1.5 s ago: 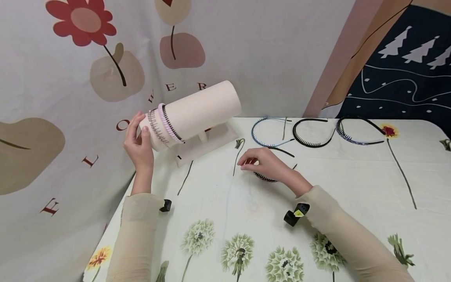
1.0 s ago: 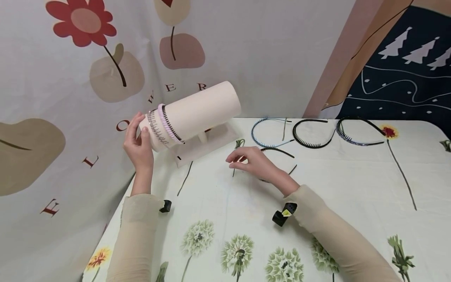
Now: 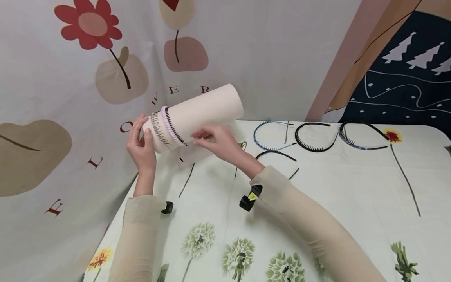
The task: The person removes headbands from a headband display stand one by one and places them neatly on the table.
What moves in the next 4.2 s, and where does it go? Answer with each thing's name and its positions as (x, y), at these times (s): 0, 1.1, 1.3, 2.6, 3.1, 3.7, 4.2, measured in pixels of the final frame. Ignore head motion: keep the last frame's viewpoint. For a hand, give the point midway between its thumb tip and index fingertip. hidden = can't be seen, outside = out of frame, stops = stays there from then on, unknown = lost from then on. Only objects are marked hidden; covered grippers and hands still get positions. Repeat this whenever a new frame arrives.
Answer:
pink toothed headband: (170, 126) (170, 124) (174, 122) (220, 103) (233, 97) (244, 93) (255, 91)
right hand: (187, 140) (171, 137) (176, 136) (220, 119) (235, 112) (244, 103) (253, 99)

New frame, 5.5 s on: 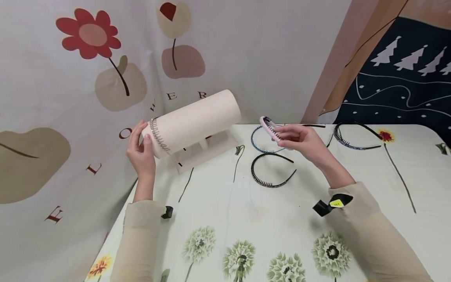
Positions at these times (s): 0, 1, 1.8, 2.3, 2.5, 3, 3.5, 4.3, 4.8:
pink toothed headband: (271, 130) (299, 160) (311, 170) stops
right hand: (270, 137) (301, 177) (313, 185) (313, 185) (312, 186) (311, 185) (311, 184) (309, 182) (307, 180)

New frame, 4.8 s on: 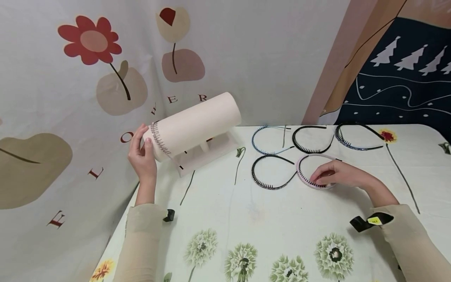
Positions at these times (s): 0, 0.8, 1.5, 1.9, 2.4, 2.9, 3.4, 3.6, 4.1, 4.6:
clear toothed headband: (159, 139) (159, 139) (159, 139) (159, 139) (159, 139) (159, 139) (167, 131) (174, 125) (200, 109) (231, 94)
right hand: (308, 182) (290, 179) (249, 181) (222, 180) (187, 170) (166, 164) (173, 152) (179, 145) (202, 129) (232, 116)

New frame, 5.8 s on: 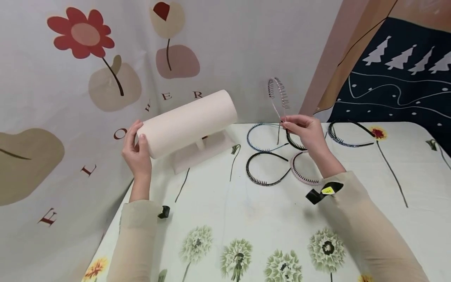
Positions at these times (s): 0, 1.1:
clear toothed headband: (278, 96) (331, 153)
right hand: (277, 121) (353, 168)

